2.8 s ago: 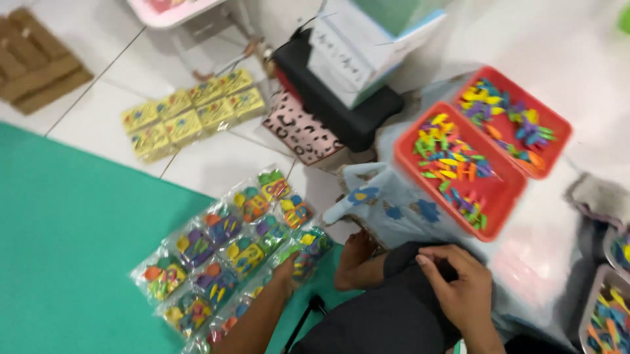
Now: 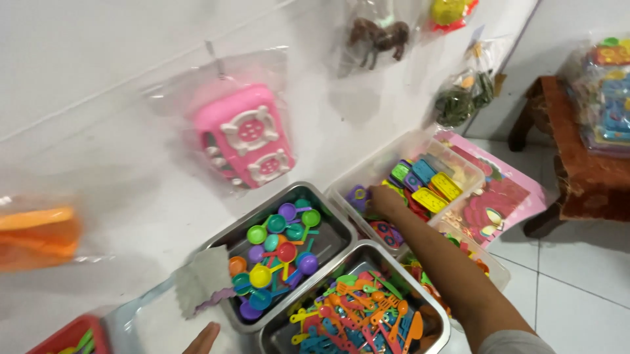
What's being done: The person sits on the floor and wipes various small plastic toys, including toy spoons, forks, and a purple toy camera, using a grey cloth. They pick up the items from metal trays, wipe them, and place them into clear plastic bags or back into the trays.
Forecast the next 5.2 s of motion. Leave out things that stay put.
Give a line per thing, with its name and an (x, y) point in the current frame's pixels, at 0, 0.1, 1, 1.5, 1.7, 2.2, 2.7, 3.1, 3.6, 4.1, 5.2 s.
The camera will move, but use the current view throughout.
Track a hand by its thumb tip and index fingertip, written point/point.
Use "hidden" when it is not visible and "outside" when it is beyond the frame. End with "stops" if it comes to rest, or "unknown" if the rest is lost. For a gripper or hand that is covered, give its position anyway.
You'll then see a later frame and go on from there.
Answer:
purple toy stove with yellow burners: (358, 197) (369, 194) outside outside outside outside outside outside outside outside outside
grey and purple cloth: (204, 280) (204, 280) (194, 283) (195, 320) outside outside outside outside outside outside outside
right hand: (368, 210)/(371, 201) (378, 206)/(382, 200) (208, 336)/(182, 321) (178, 352)/(175, 338) outside outside outside outside outside outside outside

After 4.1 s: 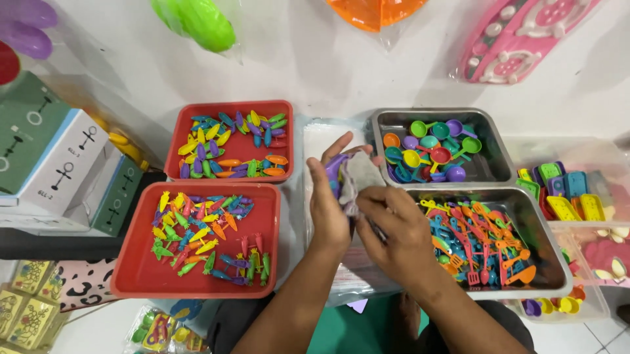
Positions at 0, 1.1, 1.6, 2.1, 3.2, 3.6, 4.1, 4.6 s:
purple toy stove with yellow burners: (338, 179) (345, 186) (360, 192) (368, 215) (315, 185) (345, 199) (336, 192) (322, 184)
grey and purple cloth: (361, 178) (374, 173) (381, 166) (371, 179) (343, 197) (397, 190) (373, 189) (351, 213)
left hand: (304, 163)/(347, 135) (316, 165)/(361, 135) (338, 161)/(375, 195) (355, 171)/(384, 207) (285, 150)/(320, 137) (316, 150)/(360, 149) (300, 149)/(344, 143) (285, 152)/(322, 141)
right hand: (358, 212)/(353, 205) (373, 195)/(364, 187) (376, 193)/(369, 181) (379, 191)/(367, 172) (366, 225)/(352, 198) (413, 182)/(400, 181) (381, 225)/(366, 187) (354, 244)/(341, 218)

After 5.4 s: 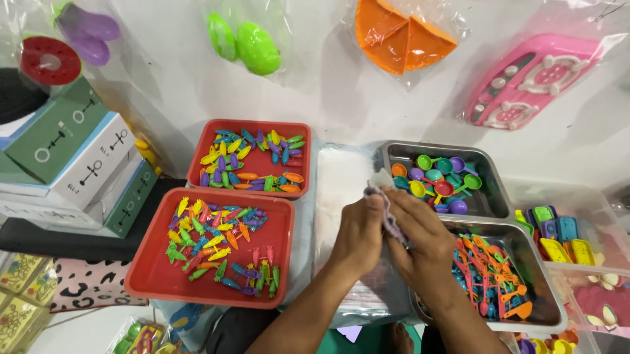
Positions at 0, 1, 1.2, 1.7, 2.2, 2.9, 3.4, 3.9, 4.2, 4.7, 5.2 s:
purple toy stove with yellow burners: hidden (375, 197) (359, 192) (371, 193) (390, 198) (386, 195) (393, 208) stops
grey and purple cloth: (386, 205) (382, 242) (401, 237) (377, 218) (391, 222) (386, 225) (404, 220) (405, 221) (405, 219) (402, 224) (409, 215)
left hand: (376, 200)/(387, 219) (347, 179)/(380, 159) (340, 170)/(358, 153) (347, 179)/(379, 162) (368, 189)/(395, 195) (369, 190)/(389, 176) (380, 197)/(403, 189) (389, 200)/(404, 183) (390, 201)/(406, 180) (386, 196)/(401, 178) (387, 200)/(401, 182)
right hand: (389, 229)/(383, 199) (377, 244)/(374, 231) (389, 242)/(395, 215) (375, 233)/(369, 206) (396, 232)/(386, 207) (384, 229)/(377, 214) (399, 221)/(399, 203) (400, 220)/(403, 205) (397, 216)/(404, 208) (388, 227)/(396, 215) (394, 215)/(401, 207)

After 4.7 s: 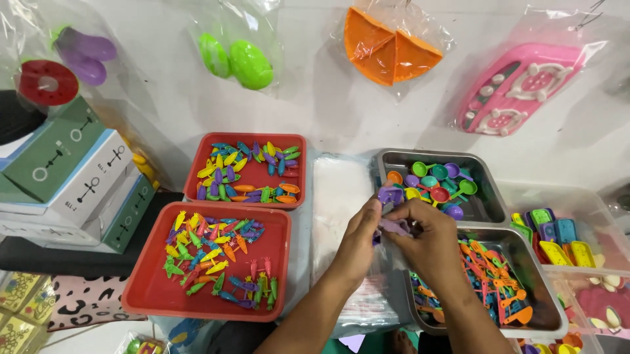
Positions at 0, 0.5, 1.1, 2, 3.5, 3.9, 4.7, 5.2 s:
purple toy stove with yellow burners: (386, 208) (387, 212) (383, 209) (385, 221) (381, 213) (363, 200) (361, 196) (367, 199)
grey and purple cloth: (395, 230) (402, 220) (400, 220) (409, 218) (401, 229) (374, 239) (367, 251) (374, 235)
left hand: (377, 203)/(392, 184) (378, 207)/(392, 188) (374, 204)/(393, 188) (375, 212)/(395, 217) (373, 201)/(392, 189) (344, 193)/(357, 183) (346, 192)/(362, 166) (349, 193)/(371, 168)
right hand: (382, 233)/(388, 221) (387, 222)/(393, 213) (389, 220)/(395, 211) (396, 216)/(403, 207) (398, 222)/(400, 207) (378, 245)/(372, 229) (361, 251)/(352, 231) (374, 235)/(367, 218)

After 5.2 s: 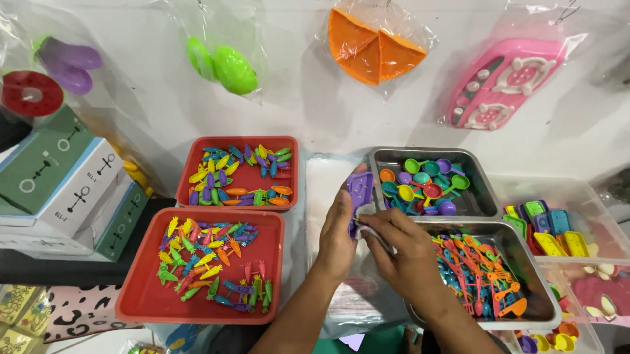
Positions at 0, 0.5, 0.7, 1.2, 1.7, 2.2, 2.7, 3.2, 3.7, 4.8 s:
purple toy stove with yellow burners: (359, 200) (363, 205) (369, 202) (355, 202) (351, 205) (364, 209) (364, 209) (364, 208) (381, 212) (389, 221)
grey and purple cloth: (368, 236) (391, 231) (378, 234) (370, 256) (372, 255) (374, 237) (425, 213) (433, 205) (392, 241) (403, 236)
left hand: (341, 195)/(364, 169) (347, 197)/(368, 167) (356, 197)/(379, 171) (336, 193)/(358, 164) (328, 190)/(358, 169) (346, 194)/(375, 198) (349, 202)/(359, 193) (352, 198)/(357, 192) (368, 206)/(390, 187) (382, 210)/(396, 189)
right hand: (368, 235)/(361, 219) (396, 221)/(390, 201) (378, 237)/(370, 219) (374, 243)/(362, 223) (369, 246)/(357, 232) (381, 231)/(372, 212) (452, 198)/(450, 193) (426, 204)/(456, 185) (388, 248)/(384, 227) (403, 244)/(394, 222)

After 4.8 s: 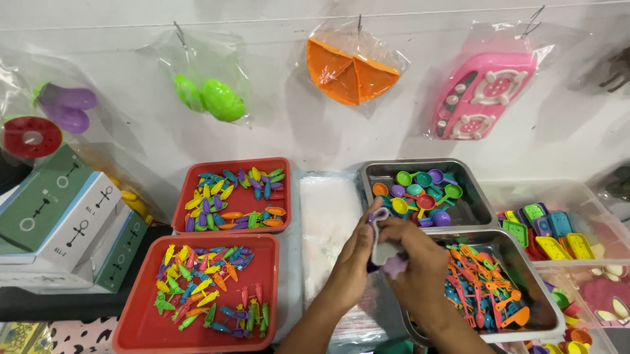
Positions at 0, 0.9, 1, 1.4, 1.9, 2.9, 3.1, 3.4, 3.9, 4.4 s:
purple toy stove with yellow burners: (374, 236) (364, 229) (360, 230) (365, 235) (350, 219) (367, 229) (357, 225) (353, 232) (341, 214) (344, 220)
grey and purple cloth: (389, 251) (384, 246) (381, 248) (386, 238) (363, 257) (377, 252) (367, 267) (388, 256) (357, 270) (365, 269)
left hand: (365, 227)/(380, 204) (358, 224)/(373, 201) (354, 221)/(368, 196) (351, 220)/(369, 223) (330, 212)/(358, 196) (350, 222)/(377, 204) (339, 221)/(362, 202) (332, 219)/(360, 198) (320, 217)/(338, 185) (328, 220)/(347, 187)
right hand: (390, 258)/(379, 237) (394, 253)/(376, 233) (381, 245)/(380, 231) (391, 249)/(380, 230) (367, 272)/(356, 251) (385, 268)/(366, 240) (371, 279)/(356, 255) (387, 267)/(380, 243) (367, 285)/(348, 267) (368, 282)/(352, 255)

